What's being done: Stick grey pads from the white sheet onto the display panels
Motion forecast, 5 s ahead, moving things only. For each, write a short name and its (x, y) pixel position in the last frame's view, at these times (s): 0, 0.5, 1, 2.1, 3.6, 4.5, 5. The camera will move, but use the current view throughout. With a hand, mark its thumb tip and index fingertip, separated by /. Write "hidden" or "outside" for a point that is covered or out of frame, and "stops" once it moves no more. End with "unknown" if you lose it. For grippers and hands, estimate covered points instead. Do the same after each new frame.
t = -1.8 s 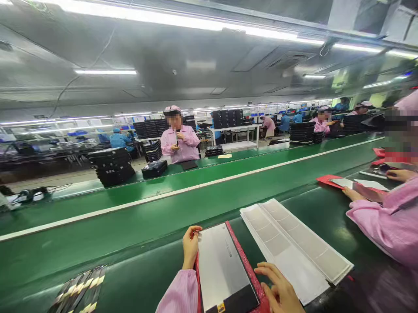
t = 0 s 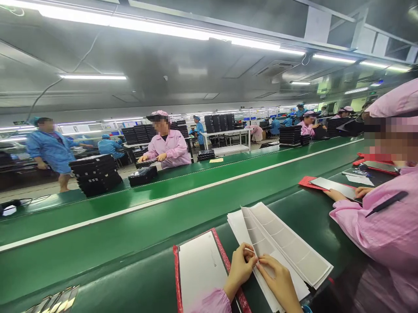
grey adhesive pad: (263, 249) (262, 249) (276, 237) (220, 293) outside stops
white backing sheet of grey pads: (257, 237) (256, 237) (258, 241) (259, 248) stops
left hand: (256, 259)/(256, 254) (255, 263)/(256, 256) (250, 261)/(240, 234) (217, 301)/(216, 304) outside outside outside
right hand: (260, 264)/(258, 262) (259, 262)/(258, 264) (290, 234)/(290, 239) outside/(228, 299) (238, 303)/(235, 281) (239, 305)/(233, 271) (239, 306)/(232, 272)

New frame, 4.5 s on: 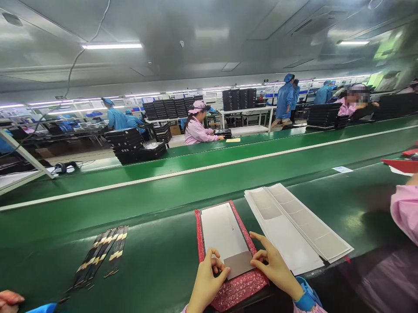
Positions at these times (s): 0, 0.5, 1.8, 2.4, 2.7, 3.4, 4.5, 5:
right hand: (255, 259)/(251, 234) (255, 260)/(250, 235) (256, 261)/(248, 244) (256, 260)/(247, 246) (256, 261)/(246, 247) (255, 260)/(246, 247) (248, 287)/(240, 271) (242, 276)/(232, 263)

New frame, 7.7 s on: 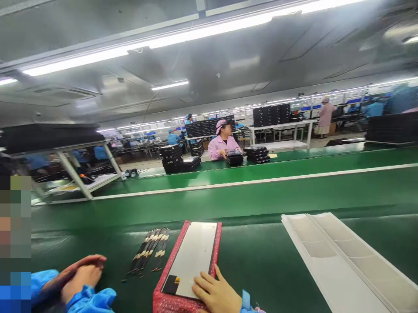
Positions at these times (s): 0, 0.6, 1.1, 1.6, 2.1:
display panel on red bubble wrap: (193, 259) (195, 267) (196, 246) hidden hidden
left hand: (172, 286)/(174, 255) (218, 256)/(215, 268) (219, 252)/(211, 258) (257, 223)/(253, 212) (255, 217)/(255, 211)
right hand: outside/(191, 287) outside/(184, 305) (239, 232)/(235, 237) (265, 218)/(266, 212) (260, 212)/(255, 212)

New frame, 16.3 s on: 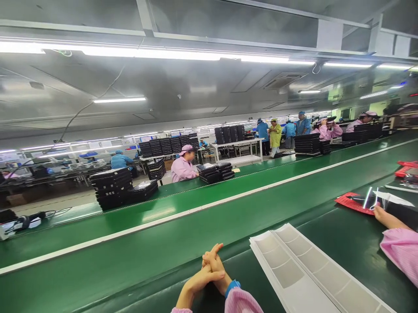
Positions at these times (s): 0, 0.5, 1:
left hand: (223, 274)/(222, 246) (223, 279)/(223, 246) (220, 283)/(221, 246)
right hand: (202, 249)/(198, 253) (201, 253)/(206, 263) (200, 257)/(209, 265)

